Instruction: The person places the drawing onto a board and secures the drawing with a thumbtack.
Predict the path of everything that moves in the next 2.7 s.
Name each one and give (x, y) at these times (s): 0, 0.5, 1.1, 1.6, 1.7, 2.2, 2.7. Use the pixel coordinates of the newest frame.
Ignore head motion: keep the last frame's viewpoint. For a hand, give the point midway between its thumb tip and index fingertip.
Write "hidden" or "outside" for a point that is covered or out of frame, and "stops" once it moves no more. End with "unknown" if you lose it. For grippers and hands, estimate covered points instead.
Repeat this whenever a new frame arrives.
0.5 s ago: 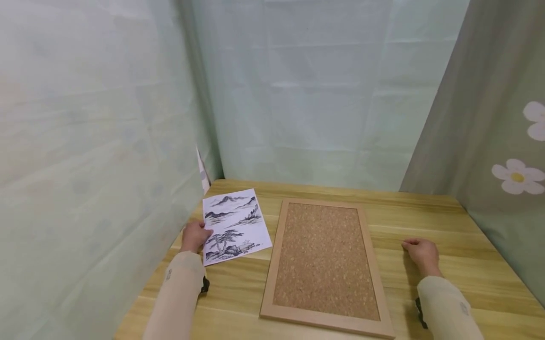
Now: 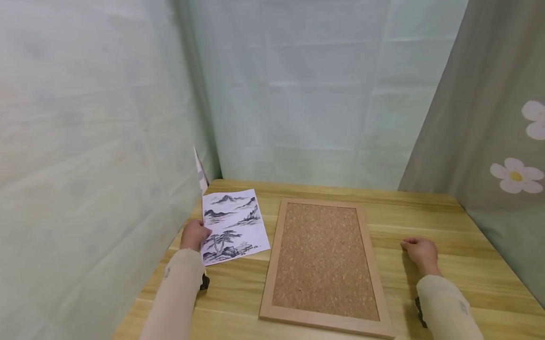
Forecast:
ink landscape drawing on white paper: (233, 224) (233, 223) (234, 202) (234, 202) (235, 202) (237, 203) (239, 205)
left hand: (196, 229) (192, 226) (194, 206) (194, 204) (195, 205) (197, 206) (199, 207)
right hand: (397, 243) (397, 243) (397, 243) (362, 253) (355, 246) (321, 225) (301, 207)

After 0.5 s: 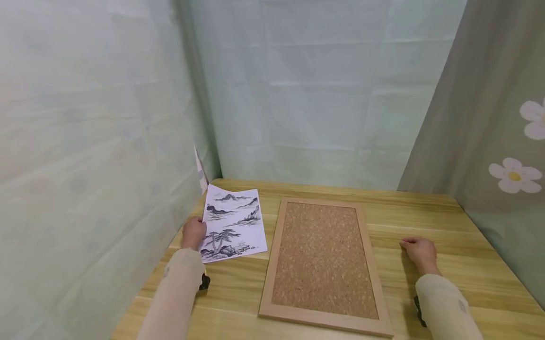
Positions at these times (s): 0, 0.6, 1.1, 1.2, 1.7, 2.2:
ink landscape drawing on white paper: (233, 222) (234, 201) (234, 201) (235, 201) (237, 202) (239, 204)
left hand: (192, 225) (194, 205) (195, 203) (195, 204) (197, 205) (199, 206)
right hand: (396, 243) (396, 243) (362, 253) (355, 246) (320, 225) (300, 206)

